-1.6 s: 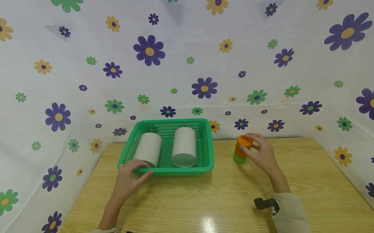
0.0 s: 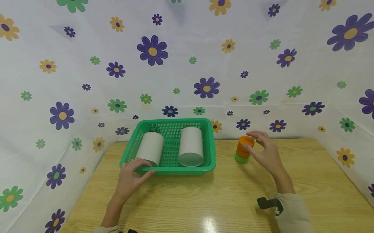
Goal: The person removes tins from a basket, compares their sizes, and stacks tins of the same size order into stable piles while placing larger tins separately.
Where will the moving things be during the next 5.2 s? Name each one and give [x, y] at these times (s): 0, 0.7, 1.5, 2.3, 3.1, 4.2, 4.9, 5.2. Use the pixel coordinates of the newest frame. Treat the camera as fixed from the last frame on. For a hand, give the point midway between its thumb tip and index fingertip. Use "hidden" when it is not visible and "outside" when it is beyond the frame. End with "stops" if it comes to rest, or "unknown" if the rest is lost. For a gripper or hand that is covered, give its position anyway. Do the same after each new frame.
large white tin: [191, 146] [191, 146] [191, 146] [191, 146] [191, 146] [183, 147] stops
right hand: [244, 139] [241, 136] [225, 141] [203, 140] [189, 130] [183, 132] [181, 133] [180, 134]

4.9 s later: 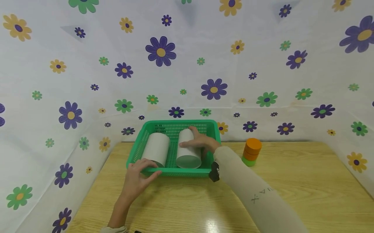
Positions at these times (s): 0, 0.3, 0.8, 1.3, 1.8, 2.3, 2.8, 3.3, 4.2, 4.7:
large white tin: [189, 148] [190, 148] [189, 142] [195, 131] [207, 129] [234, 130] [269, 131] [292, 131] [288, 143] [284, 147]
right hand: [187, 135] [186, 135] [187, 129] [194, 120] [208, 118] [240, 122] [278, 127] [300, 128] [290, 138] [283, 142]

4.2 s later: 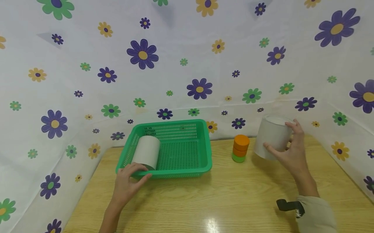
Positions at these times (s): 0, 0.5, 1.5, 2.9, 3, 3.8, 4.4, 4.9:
right hand: [275, 133] [270, 137] [268, 140] [262, 135] [257, 136] [224, 143] [199, 143] [183, 140]

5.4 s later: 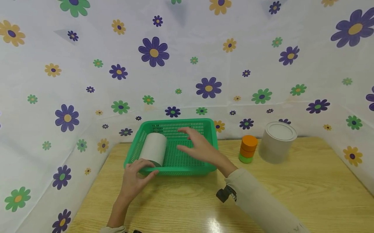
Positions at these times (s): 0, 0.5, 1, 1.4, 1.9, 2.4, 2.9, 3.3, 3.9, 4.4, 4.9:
large white tin: [153, 150] [153, 150] [153, 150] [153, 150] [152, 150] [152, 150] [153, 150] [155, 144] [163, 137] [167, 140] [174, 143]
right hand: [179, 137] [170, 135] [164, 134] [161, 137] [154, 137] [155, 139] [155, 139] [157, 132] [164, 125] [169, 128] [177, 131]

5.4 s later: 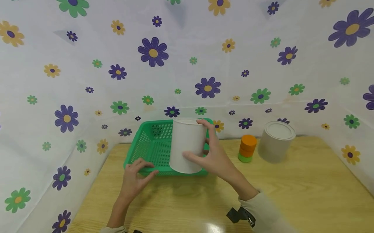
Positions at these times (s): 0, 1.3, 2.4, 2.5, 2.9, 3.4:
large white tin: [188, 146] [254, 156] [282, 174] [284, 175] [290, 173] [294, 172]
right hand: [193, 137] [261, 156] [283, 171] [284, 171] [291, 171] [295, 171]

